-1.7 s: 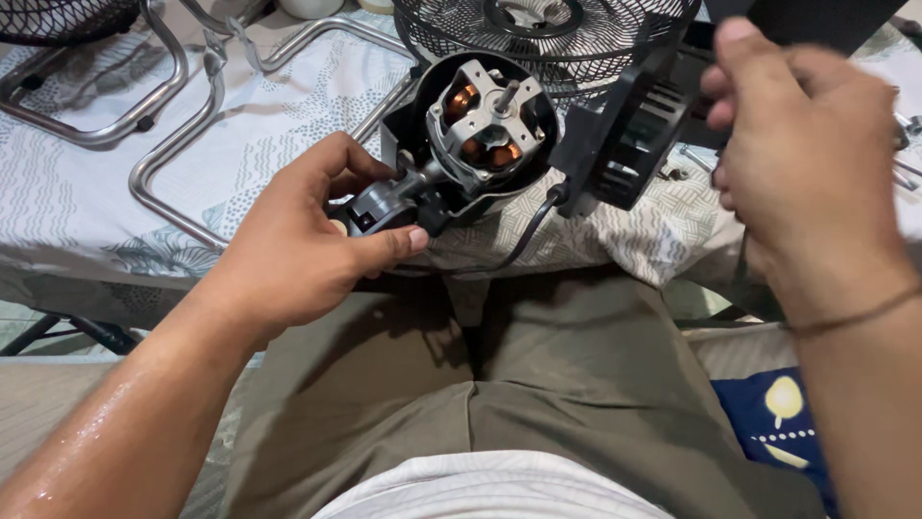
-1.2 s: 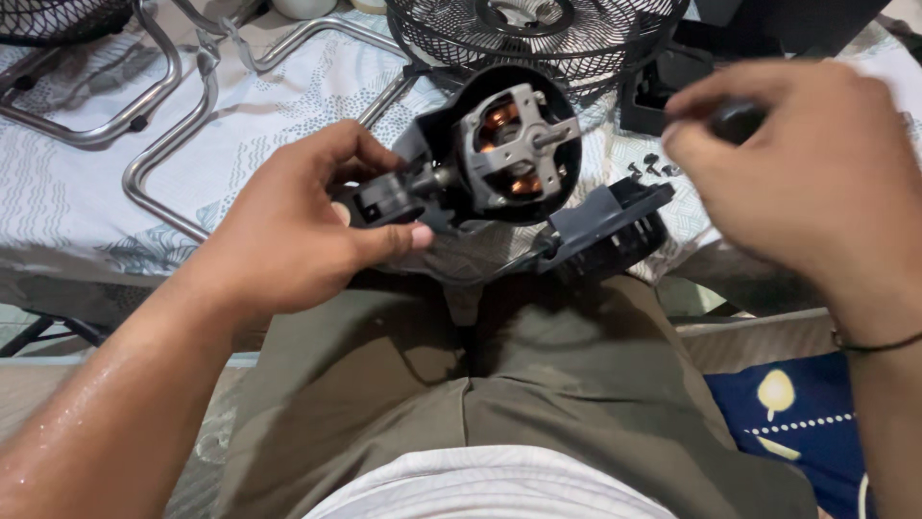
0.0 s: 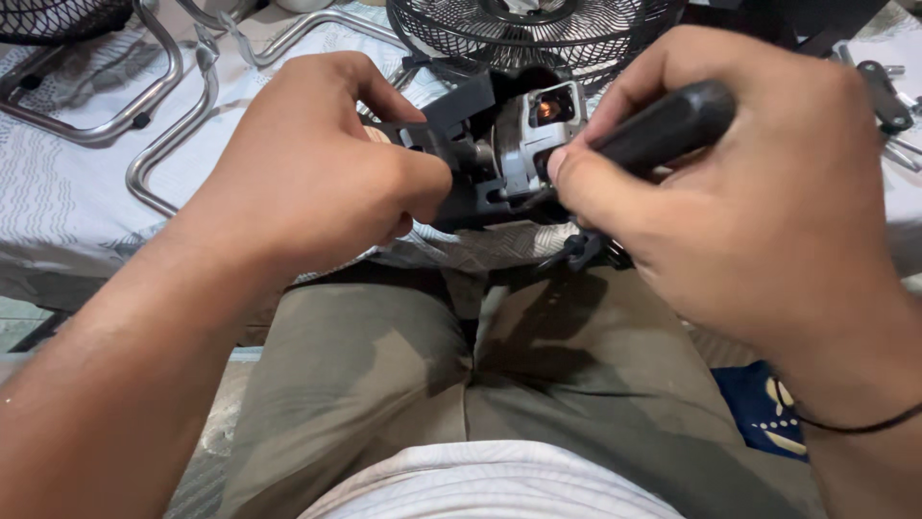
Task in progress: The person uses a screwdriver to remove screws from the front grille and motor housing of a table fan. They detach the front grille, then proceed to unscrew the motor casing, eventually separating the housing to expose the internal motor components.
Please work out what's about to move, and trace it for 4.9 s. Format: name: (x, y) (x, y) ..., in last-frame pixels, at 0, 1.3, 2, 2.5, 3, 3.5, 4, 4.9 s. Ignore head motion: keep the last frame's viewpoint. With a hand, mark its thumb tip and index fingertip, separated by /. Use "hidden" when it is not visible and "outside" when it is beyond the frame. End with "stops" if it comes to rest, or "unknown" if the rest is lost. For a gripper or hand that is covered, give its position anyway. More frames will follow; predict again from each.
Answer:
black fan motor housing with motor: (497, 148) (484, 147) (469, 158) (476, 157) (477, 152) (464, 144) (476, 152) (495, 218)
black vented motor cover: (594, 248) (592, 236) (580, 240) (594, 232) (594, 233) (570, 198) (613, 191) (614, 274)
black-handled screwdriver: (641, 140) (645, 137) (581, 96) (631, 73) (650, 129) (671, 131) (719, 105) (739, 91)
left hand: (426, 189)/(403, 142) (404, 196)/(390, 152) (397, 211)/(383, 165) (395, 207)/(381, 168) (393, 213)/(377, 172) (411, 213)/(372, 178) (432, 205)/(377, 187) (427, 247)/(389, 207)
right hand: (570, 147)/(602, 130) (566, 125)/(610, 108) (515, 82)/(557, 71) (536, 71)/(569, 60) (573, 117)/(617, 103) (589, 121)/(645, 115) (639, 103)/(690, 98) (681, 66)/(731, 80)

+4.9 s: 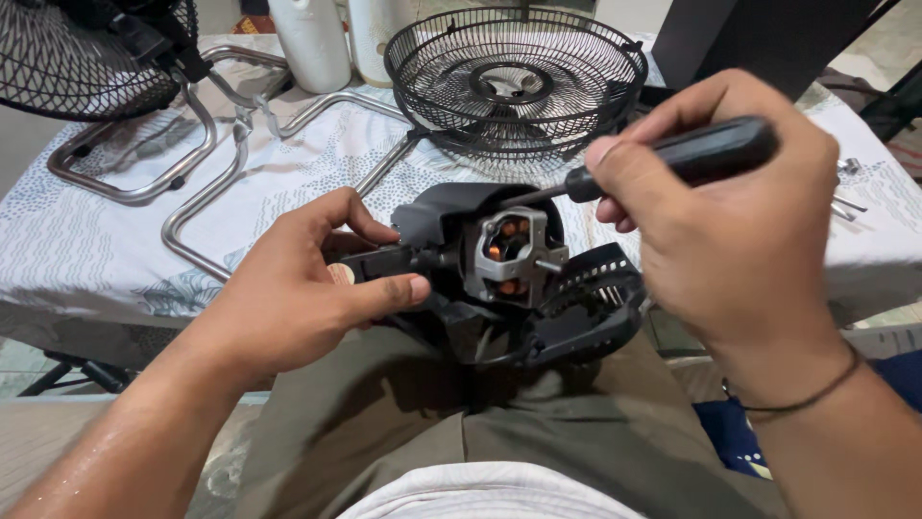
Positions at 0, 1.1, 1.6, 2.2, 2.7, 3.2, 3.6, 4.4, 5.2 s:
black fan motor housing with motor: (480, 262) (462, 278) (434, 202) (425, 213) (453, 231) (440, 241) (464, 263) (447, 303) (439, 342)
black vented motor cover: (583, 310) (560, 351) (567, 208) (354, 142) (405, 159) (397, 128) (415, 124) (457, 165) (460, 171)
black-handled screwdriver: (655, 163) (652, 211) (782, 111) (652, 187) (637, 175) (749, 188) (633, 239) (600, 248) (585, 251)
left hand: (421, 287)/(389, 254) (374, 317)/(357, 286) (341, 263)/(349, 259) (354, 266)/(399, 289) (377, 286)/(416, 304) (351, 297)/(395, 342) (373, 315)/(420, 333) (378, 306)/(430, 326) (380, 332)/(430, 343)
right hand: (612, 144)/(648, 155) (596, 200)/(613, 211) (848, 84)/(833, 118) (681, 173)/(666, 160) (676, 155)/(663, 149) (767, 118)/(741, 131) (556, 225)/(542, 218) (534, 265)/(510, 253) (469, 338)/(474, 290)

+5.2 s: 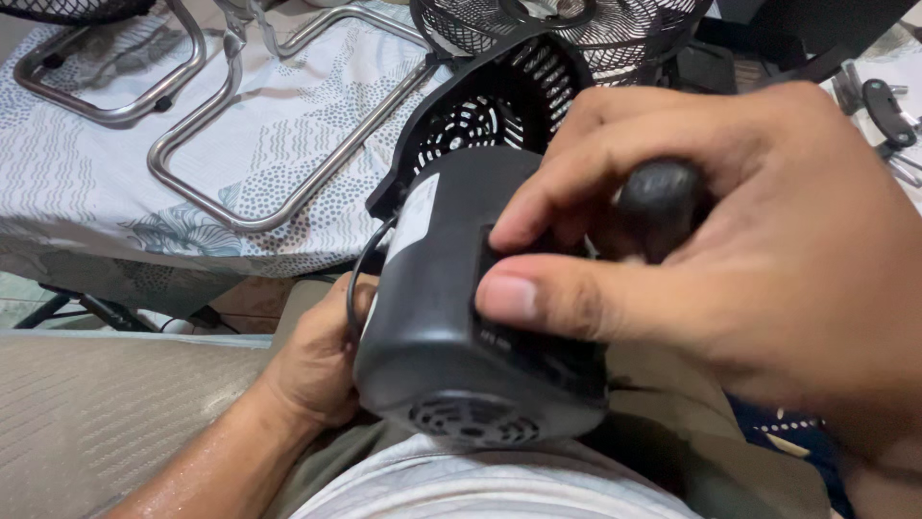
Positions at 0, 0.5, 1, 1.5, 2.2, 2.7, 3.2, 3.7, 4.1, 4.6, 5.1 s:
black fan motor housing with motor: (454, 303) (445, 270) (427, 232) (434, 237) (427, 249) (454, 263) (445, 234) (434, 227) (438, 210) (493, 135) (462, 129)
black vented motor cover: (483, 104) (468, 83) (458, 70) (468, 98) (469, 118) (487, 143) (476, 114) (470, 99) (463, 88) (398, 123) hidden
black-handled screwdriver: (660, 202) (611, 205) (572, 175) (603, 220) (591, 215) (560, 240) (629, 219) (577, 240) (609, 210) (661, 216) (685, 100)
left hand: (385, 287)/(439, 301) (366, 270)/(415, 277) (334, 228)/(379, 254) (353, 239)/(376, 275) (354, 251)/(386, 273) (361, 250)/(398, 298) (363, 250)/(387, 286) (355, 235)/(386, 272) (356, 233)/(384, 263) (384, 190)/(436, 238) (409, 198)/(435, 230)
right hand: (501, 305)/(507, 246) (481, 238)/(487, 199) (465, 226)/(477, 197) (496, 190)/(490, 189) (471, 256)/(489, 224) (516, 263)/(532, 248) (532, 224)/(526, 178) (488, 280)/(467, 166) (499, 234)/(500, 148) (628, 118)/(633, 102) (708, 108)/(688, 126)

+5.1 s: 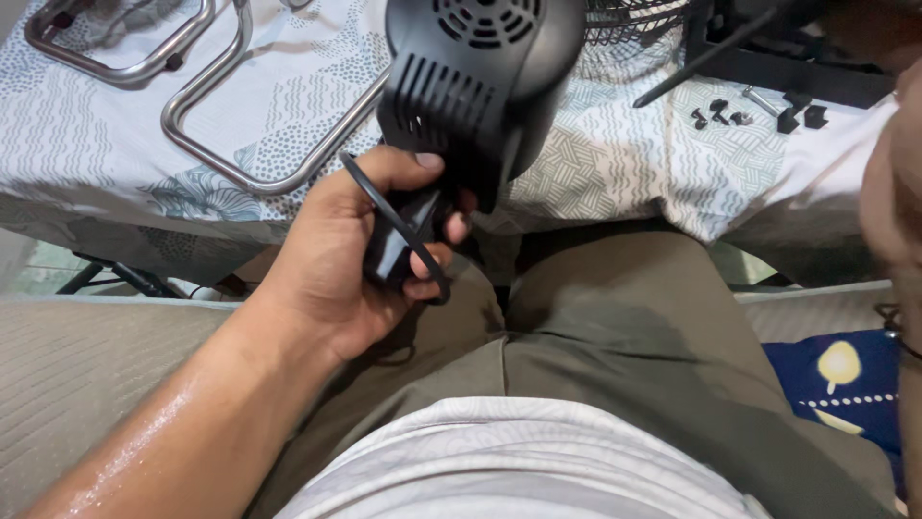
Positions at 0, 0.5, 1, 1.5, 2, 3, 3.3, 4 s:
black fan motor housing with motor: (483, 79) (524, 242) (530, 257) (530, 259) (517, 265) (547, 249) (551, 259) (550, 283)
black-handled screwdriver: (749, 36) (820, 49) (727, 136) (652, 143) (646, 67) (597, 148) (595, 74) (572, 202)
left hand: (424, 161)/(453, 195) (427, 290)/(444, 340) (433, 284)/(437, 331) (435, 287)/(441, 337) (421, 292)/(431, 338) (571, 337)/(540, 224) (580, 336)/(579, 186) (561, 258)/(568, 240)
right hand: (777, 45)/(751, 68) (888, 12)/(843, 66) outside/(836, 78) outside/(816, 72) outside outside/(724, 9) outside/(638, 1) outside/(643, 28)

